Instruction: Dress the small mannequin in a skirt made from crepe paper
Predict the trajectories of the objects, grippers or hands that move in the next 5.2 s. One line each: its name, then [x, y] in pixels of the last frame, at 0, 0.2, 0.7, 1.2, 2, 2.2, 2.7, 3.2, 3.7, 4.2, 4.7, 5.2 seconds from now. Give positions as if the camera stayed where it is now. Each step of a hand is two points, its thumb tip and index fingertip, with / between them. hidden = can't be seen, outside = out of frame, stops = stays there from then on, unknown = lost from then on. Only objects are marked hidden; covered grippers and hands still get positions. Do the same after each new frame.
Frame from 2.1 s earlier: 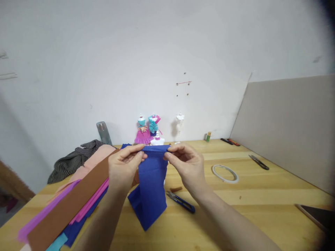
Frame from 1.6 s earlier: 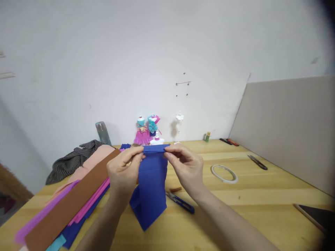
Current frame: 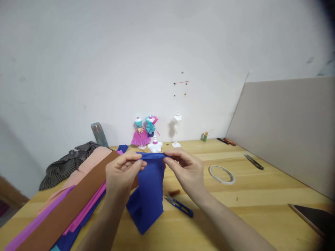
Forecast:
blue crepe paper strip: [150, 188] [148, 188] [149, 188] [148, 188] [149, 188] [150, 188] [149, 187] [146, 184] [149, 191] [156, 183] [156, 183] [152, 186]
left hand: [143, 161]/[140, 157] [143, 160]/[140, 156] [143, 160]/[141, 157] [143, 161]/[141, 158] [141, 159]/[140, 152] [141, 158]/[138, 152] [140, 159]/[140, 155] [138, 157]/[141, 157] [137, 160]/[141, 160] [144, 160]/[142, 159] [145, 162]/[145, 154] [147, 165]/[146, 161]
right hand: [165, 157]/[162, 154] [164, 158]/[163, 156] [164, 157]/[167, 161] [165, 156]/[162, 152] [166, 157]/[164, 152] [167, 156]/[165, 152] [167, 156]/[165, 158] [167, 157]/[167, 162] [165, 158]/[165, 163] [167, 158]/[166, 164] stops

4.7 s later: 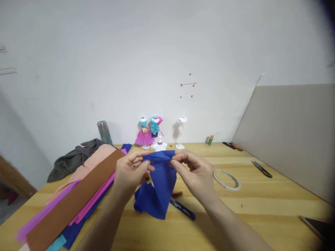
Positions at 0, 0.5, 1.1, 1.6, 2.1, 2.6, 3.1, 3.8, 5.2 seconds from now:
left hand: [151, 161]/[151, 153] [153, 164]/[151, 161] [149, 159]/[148, 156] [153, 160]/[150, 158] [154, 160]/[150, 158] [153, 159]/[150, 155] [150, 159]/[151, 155] [147, 157]/[152, 155] [148, 158]/[149, 154]
right hand: [173, 159]/[174, 164] [171, 161]/[172, 166] [172, 160]/[173, 165] [173, 161]/[178, 165] [173, 160]/[178, 165] [174, 159]/[172, 156] [176, 158]/[170, 158] [176, 157]/[174, 162] [175, 157]/[171, 157]

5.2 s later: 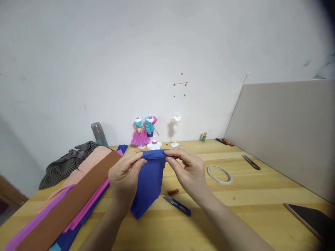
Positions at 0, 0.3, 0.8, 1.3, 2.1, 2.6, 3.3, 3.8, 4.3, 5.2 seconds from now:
left hand: [142, 158]/[143, 154] [141, 157]/[144, 155] [144, 156]/[142, 157] [143, 160]/[142, 158] [143, 164]/[140, 160] [138, 161]/[142, 157] [137, 161]/[139, 160] [141, 163]/[141, 162] stops
right hand: [168, 156]/[164, 155] [169, 155]/[165, 156] [164, 155]/[165, 158] [165, 158]/[168, 161] [167, 162]/[172, 162] [168, 160]/[164, 159] [167, 159]/[167, 161] [168, 161]/[171, 166] [169, 158]/[166, 158] [171, 159]/[168, 164]

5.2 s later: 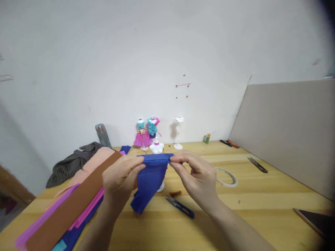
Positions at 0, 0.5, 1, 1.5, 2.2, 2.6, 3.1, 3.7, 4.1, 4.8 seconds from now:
blue crepe paper strip: [149, 179] [150, 179] [151, 179] [150, 180] [150, 180] [150, 179] [148, 181] [148, 182] [151, 186] [152, 185]
left hand: [140, 161]/[145, 162] [141, 162]/[143, 162] [145, 163]/[144, 163] [145, 165]/[144, 165] [142, 165]/[143, 165] [140, 165]/[143, 166] [140, 163]/[143, 161] [139, 162]/[144, 167] [141, 169]/[143, 171] [146, 167]/[148, 159]
right hand: [174, 160]/[171, 164] [172, 161]/[172, 164] [172, 162]/[174, 167] [173, 163]/[176, 168] [173, 162]/[170, 158] [172, 162]/[171, 165] [174, 168]/[177, 176] [174, 167]/[176, 176] [170, 166]/[169, 161] [165, 162]/[160, 156]

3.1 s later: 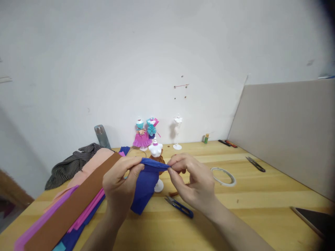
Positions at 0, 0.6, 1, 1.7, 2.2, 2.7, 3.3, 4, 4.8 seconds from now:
blue crepe paper strip: [147, 181] [146, 181] [149, 185] [151, 185] [153, 188] [153, 189] [148, 185] [154, 196] [149, 188]
left hand: [139, 163]/[142, 161] [137, 163]/[142, 167] [139, 169]/[141, 171] [144, 167]/[147, 160] [141, 168]/[150, 169] [154, 170]/[149, 174] [144, 165]/[147, 167] [158, 178]/[158, 185] [149, 170]/[152, 174]
right hand: [172, 167]/[174, 175] [172, 167]/[174, 175] [168, 165]/[166, 161] [164, 162]/[158, 156] [166, 162]/[160, 168] [165, 163]/[161, 169] [170, 157]/[167, 147] [157, 180]/[162, 182] [155, 173]/[158, 168]

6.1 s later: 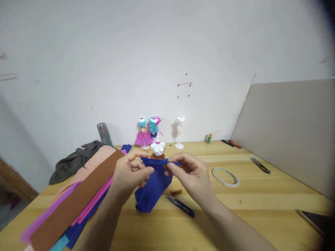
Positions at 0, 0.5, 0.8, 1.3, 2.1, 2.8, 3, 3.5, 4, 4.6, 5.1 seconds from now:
left hand: [155, 167]/[148, 158] [157, 164]/[152, 162] [158, 165]/[154, 163] [150, 161]/[149, 157] [146, 160]/[144, 159] [148, 161]/[146, 160] [147, 160]/[146, 160] [145, 160]/[145, 159] [144, 160]/[150, 157] [147, 158]/[148, 157] [145, 161]/[148, 160]
right hand: [167, 162]/[168, 165] [170, 160]/[170, 162] [171, 160]/[171, 161] [169, 163]/[171, 160] [173, 161]/[177, 163] [174, 159]/[179, 161] [174, 159]/[178, 158] [174, 160]/[172, 157] [175, 158]/[173, 160] [170, 156]/[171, 158] [174, 160]/[175, 161]

